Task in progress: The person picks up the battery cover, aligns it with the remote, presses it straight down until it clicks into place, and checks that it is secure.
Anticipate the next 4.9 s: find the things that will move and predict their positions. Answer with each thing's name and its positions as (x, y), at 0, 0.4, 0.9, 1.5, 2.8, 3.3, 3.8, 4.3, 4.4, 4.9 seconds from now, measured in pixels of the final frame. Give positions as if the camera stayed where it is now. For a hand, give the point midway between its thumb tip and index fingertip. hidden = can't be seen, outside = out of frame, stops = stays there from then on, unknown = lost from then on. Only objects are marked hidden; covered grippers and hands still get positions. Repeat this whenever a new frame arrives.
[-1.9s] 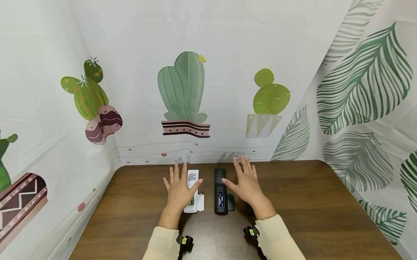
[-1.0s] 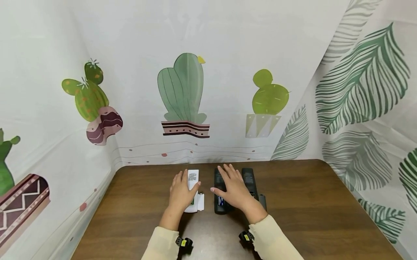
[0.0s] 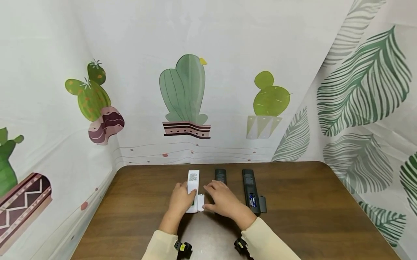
white remote control: (192, 191) (193, 191) (192, 191) (192, 191) (193, 191) (195, 190) (194, 188) (194, 185) (194, 185) (197, 183)
white battery cover: (201, 202) (201, 202) (201, 202) (201, 202) (201, 201) (202, 200) (201, 196) (203, 190) (204, 190) (207, 188)
right hand: (205, 197) (202, 201) (202, 202) (202, 204) (202, 203) (202, 201) (201, 197) (203, 189) (204, 188) (208, 186)

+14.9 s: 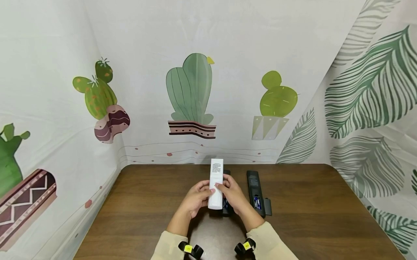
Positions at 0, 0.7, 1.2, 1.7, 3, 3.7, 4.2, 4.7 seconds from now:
white remote control: (216, 184) (214, 182) (210, 179) (206, 181) (199, 190) stops
white battery cover: (216, 194) (213, 192) (209, 190) (205, 191) hidden hidden hidden hidden
left hand: (215, 187) (213, 184) (209, 182) (205, 183) (198, 192) stops
right hand: (219, 179) (219, 178) (216, 180) (212, 181) (204, 193) (200, 195) stops

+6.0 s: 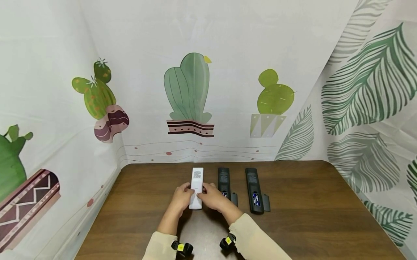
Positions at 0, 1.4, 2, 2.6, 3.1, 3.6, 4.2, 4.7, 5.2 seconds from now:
left hand: (193, 187) (201, 183) (208, 186) (212, 189) (215, 191) (218, 193) (220, 194) stops
right hand: (201, 190) (215, 182) (227, 182) (234, 188) (236, 192) stops

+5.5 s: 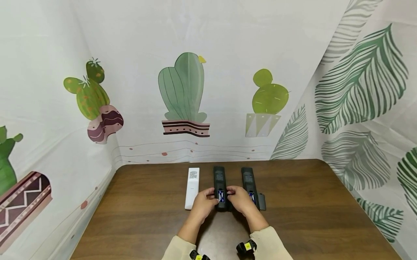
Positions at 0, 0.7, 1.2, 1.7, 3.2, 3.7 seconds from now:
black battery cover: (229, 201) (229, 199) (228, 198) (227, 196) (227, 187) (224, 189)
right hand: (229, 193) (229, 192) (229, 190) (228, 189) (229, 178) (226, 180)

